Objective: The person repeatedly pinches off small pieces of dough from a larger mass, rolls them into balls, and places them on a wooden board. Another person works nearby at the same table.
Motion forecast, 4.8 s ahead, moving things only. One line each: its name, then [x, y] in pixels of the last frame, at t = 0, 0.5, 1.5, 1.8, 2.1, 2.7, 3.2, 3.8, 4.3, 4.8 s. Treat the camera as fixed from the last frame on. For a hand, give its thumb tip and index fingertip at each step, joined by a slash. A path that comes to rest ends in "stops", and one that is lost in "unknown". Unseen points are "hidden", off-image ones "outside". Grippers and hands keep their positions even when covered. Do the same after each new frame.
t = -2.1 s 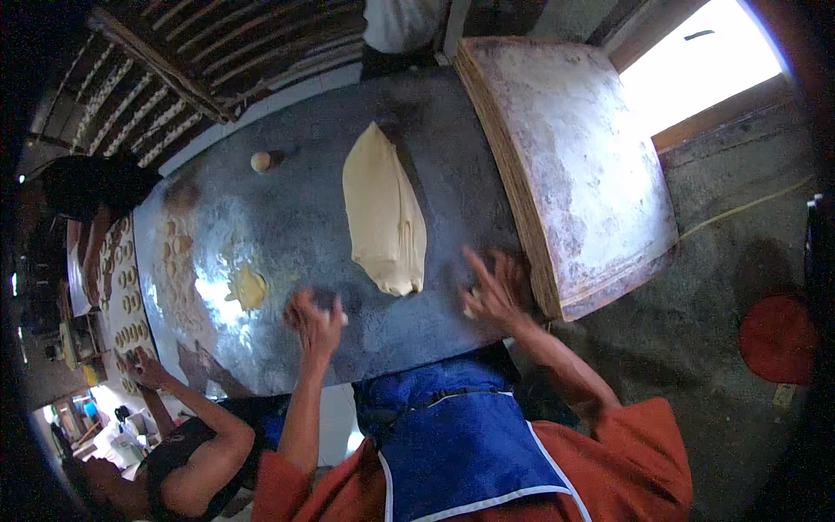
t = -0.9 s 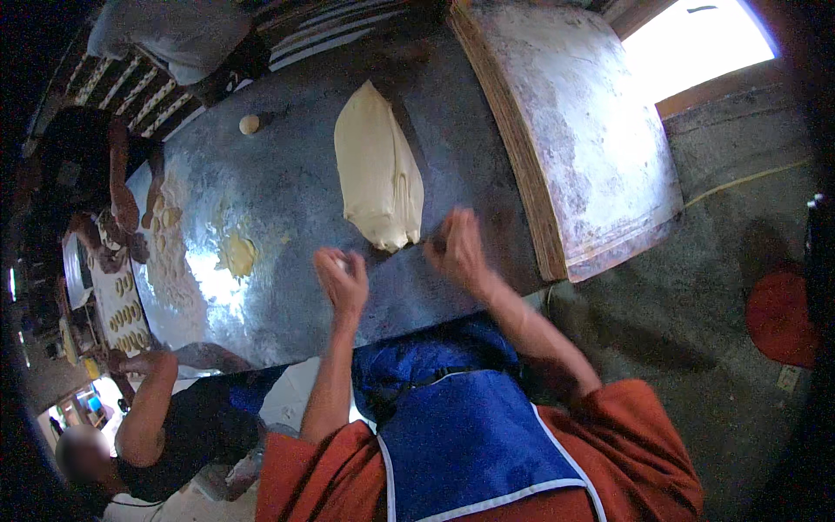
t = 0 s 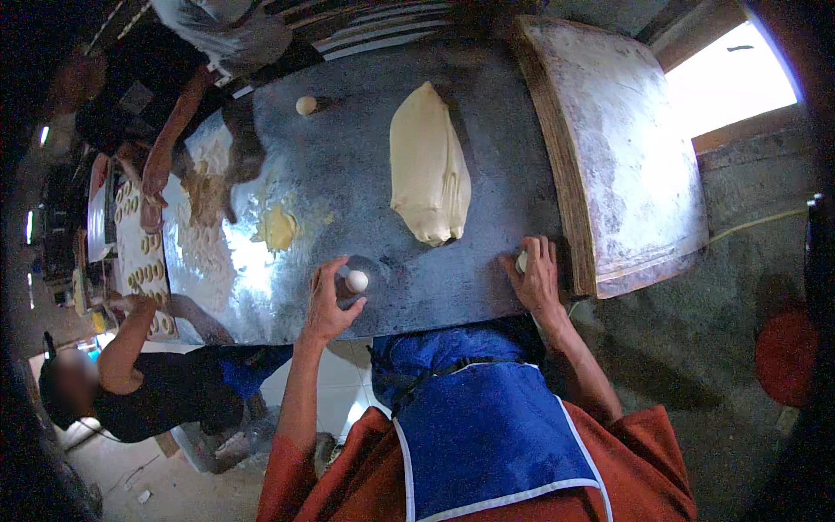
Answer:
small dough ball: [356, 281] [376, 277] [349, 259] [343, 267] [336, 282] [423, 267] [621, 212] stops
small dough ball: [523, 262] [455, 302] [516, 246] [522, 249] [526, 251] [522, 290] [627, 261] stops
left hand: [359, 298]/[346, 263] [381, 284]/[383, 267] [360, 246]/[347, 245] [356, 266]/[346, 261] [351, 271]/[340, 271] [426, 274]/[440, 261] [592, 233]/[615, 183] [420, 234]/[410, 213] [425, 257]/[440, 264] [432, 240]/[443, 242]
right hand: [514, 257]/[524, 249] [449, 312]/[448, 297] [503, 237]/[514, 224] [511, 239]/[517, 224] [510, 249]/[522, 241] [521, 292]/[525, 281] [606, 275]/[664, 257] [463, 271]/[467, 251] [439, 266]/[446, 270] [411, 295]/[404, 289]

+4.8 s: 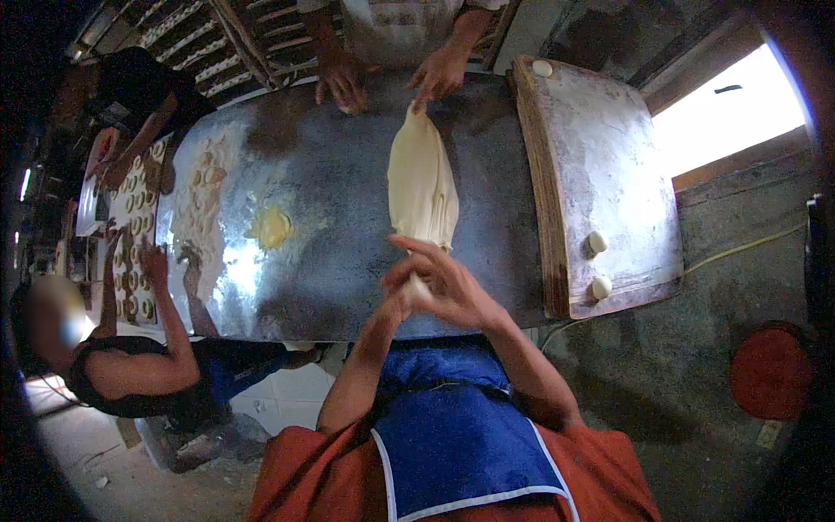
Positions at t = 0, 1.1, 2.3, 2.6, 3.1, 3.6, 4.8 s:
small dough ball: hidden [384, 284] [352, 264] [345, 281] [355, 288] [436, 318] [371, 266]
small dough ball: [417, 287] [465, 313] [495, 272] [506, 284] [504, 287] [474, 300] hidden
left hand: [423, 254]/[433, 257] [395, 288]/[383, 284] [366, 255]/[353, 253] [354, 270]/[347, 270] [365, 298]/[364, 277] [458, 328]/[454, 311] [380, 256]/[370, 254]
right hand: [401, 292]/[394, 289] [458, 311]/[469, 292] [484, 270]/[494, 258] [489, 279]/[501, 269] [496, 288]/[508, 269] [467, 303]/[467, 274] [466, 251]/[474, 245]

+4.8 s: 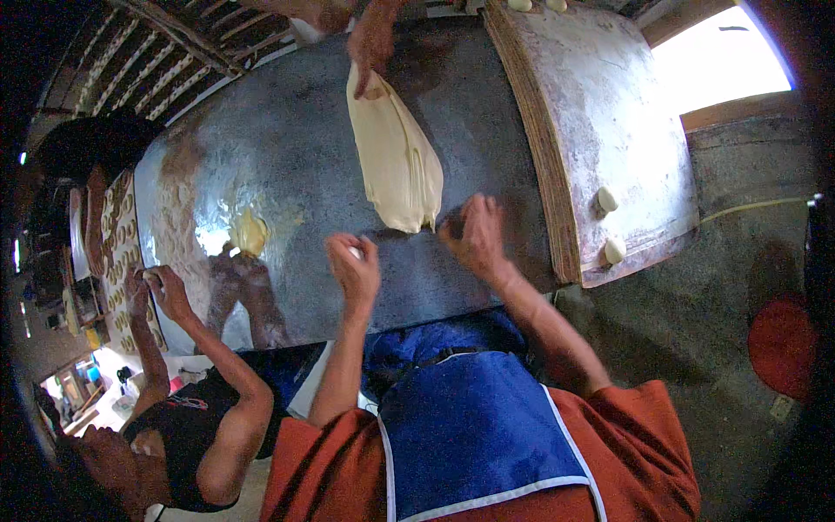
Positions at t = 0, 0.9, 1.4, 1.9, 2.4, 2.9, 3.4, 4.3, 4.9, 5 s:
small dough ball: [356, 253] [335, 286] [659, 204] [651, 203] stops
small dough ball: hidden [491, 245] [672, 268] [654, 247] stops
small dough ball: hidden hidden hidden hidden hidden hidden [443, 255] [347, 285] [371, 250] [382, 284]
small dough ball: hidden hidden hidden hidden hidden hidden [517, 310] [481, 279] [459, 268] [456, 266]
left hand: [364, 240]/[352, 241] [335, 293]/[340, 275] [641, 209]/[687, 196] [568, 293]/[552, 233] [400, 231]/[410, 237] [413, 243]/[439, 278] [427, 205]/[435, 215] [351, 280]/[340, 268] [381, 240]/[367, 239] [394, 277]/[382, 276]
right hand: [457, 219]/[463, 214] [488, 243]/[496, 240] [666, 266]/[693, 259] [569, 282]/[534, 243] [428, 213]/[425, 182] [422, 225]/[418, 250] [492, 326]/[475, 319] [479, 280]/[472, 255] [444, 231]/[456, 214] [441, 268]/[452, 253]

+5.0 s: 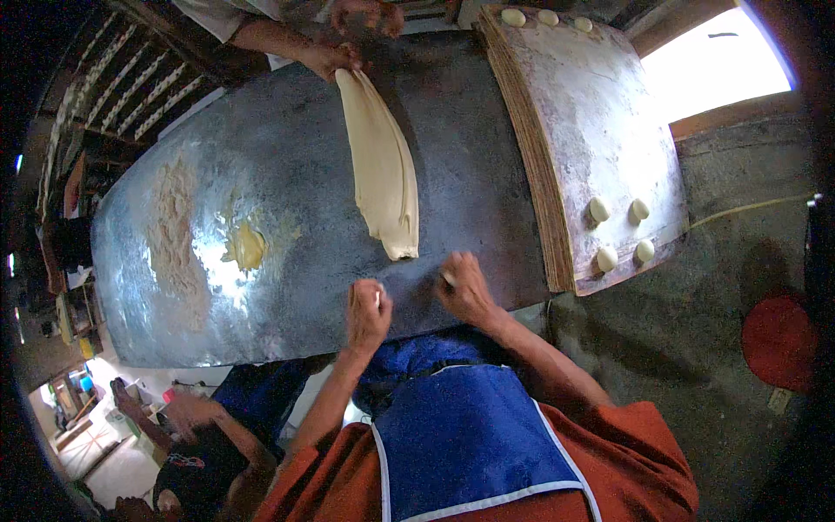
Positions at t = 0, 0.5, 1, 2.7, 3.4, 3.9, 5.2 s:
small dough ball: [377, 298] [343, 284] [376, 287] [318, 287] [330, 298] [346, 280] [330, 309]
small dough ball: [449, 278] [494, 253] [393, 281] [491, 242] [484, 261] [422, 349] [494, 272]
left hand: [388, 290]/[376, 290] [355, 279]/[344, 279] [387, 284]/[382, 277] [345, 284]/[332, 286] [333, 307]/[342, 287] [353, 289]/[352, 268] [339, 293]/[330, 291]
right hand: [434, 280]/[445, 265] [475, 257]/[486, 248] [393, 285]/[388, 269] [467, 261]/[480, 241] [484, 274]/[479, 247] [422, 335]/[409, 318] [471, 264]/[484, 256]

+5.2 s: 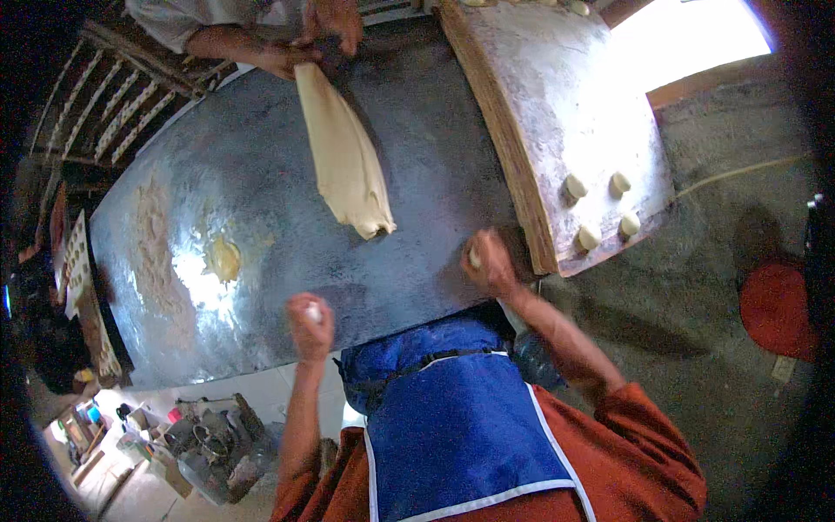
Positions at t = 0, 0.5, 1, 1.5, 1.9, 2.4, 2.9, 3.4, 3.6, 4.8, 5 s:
large dough mass: [344, 157] [344, 157] [344, 157] [344, 157] [344, 157] [344, 157] [345, 148] [329, 171] stops
small dough ball: [313, 312] [303, 324] [660, 161] [645, 174] stops
small dough ball: [475, 258] [457, 246] [687, 228] [656, 214] stops
left hand: [321, 295]/[311, 293] [311, 324]/[313, 312] [654, 172]/[682, 152] [628, 268]/[634, 229] [233, 226]/[201, 229] [330, 282]/[317, 225] [332, 229]/[344, 238] [369, 262]/[396, 270] [369, 234]/[395, 252] [343, 306]/[338, 299] [311, 257]/[293, 255]
right hand: [451, 253]/[463, 244] [457, 246]/[466, 238] [664, 233]/[697, 217] [646, 230]/[608, 186] [542, 240]/[456, 254] [349, 251]/[314, 241] [379, 206]/[390, 182] [369, 253]/[369, 275] [377, 256]/[382, 273] [426, 279]/[419, 264] [435, 243]/[431, 214]

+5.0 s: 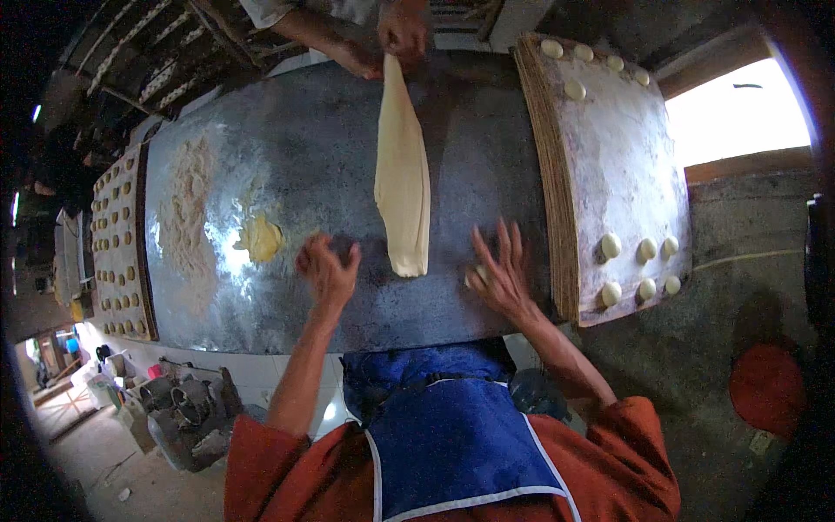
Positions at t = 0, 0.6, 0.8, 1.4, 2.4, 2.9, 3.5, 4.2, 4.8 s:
small dough ball: hidden [367, 291] [343, 261] [340, 277] [392, 305] [362, 295] [334, 257] [331, 268] [322, 301]
small dough ball: [479, 275] [447, 286] [469, 249] [501, 264] [429, 304] [478, 301] [479, 253] [476, 260] hidden
left hand: [351, 256]/[334, 250] [382, 283]/[365, 280] [359, 259]/[345, 253] [357, 271]/[343, 266] [397, 298]/[392, 288] [379, 295]/[372, 288] [345, 252]/[334, 251] [343, 265]/[331, 263] [324, 312]/[330, 300]
right hand: [472, 272]/[476, 244] [431, 290]/[445, 272] [461, 255]/[473, 241] [478, 260]/[491, 238] [424, 304]/[424, 293] [468, 318]/[469, 305] [467, 264]/[481, 249] [475, 254]/[485, 248] [494, 288]/[504, 278]

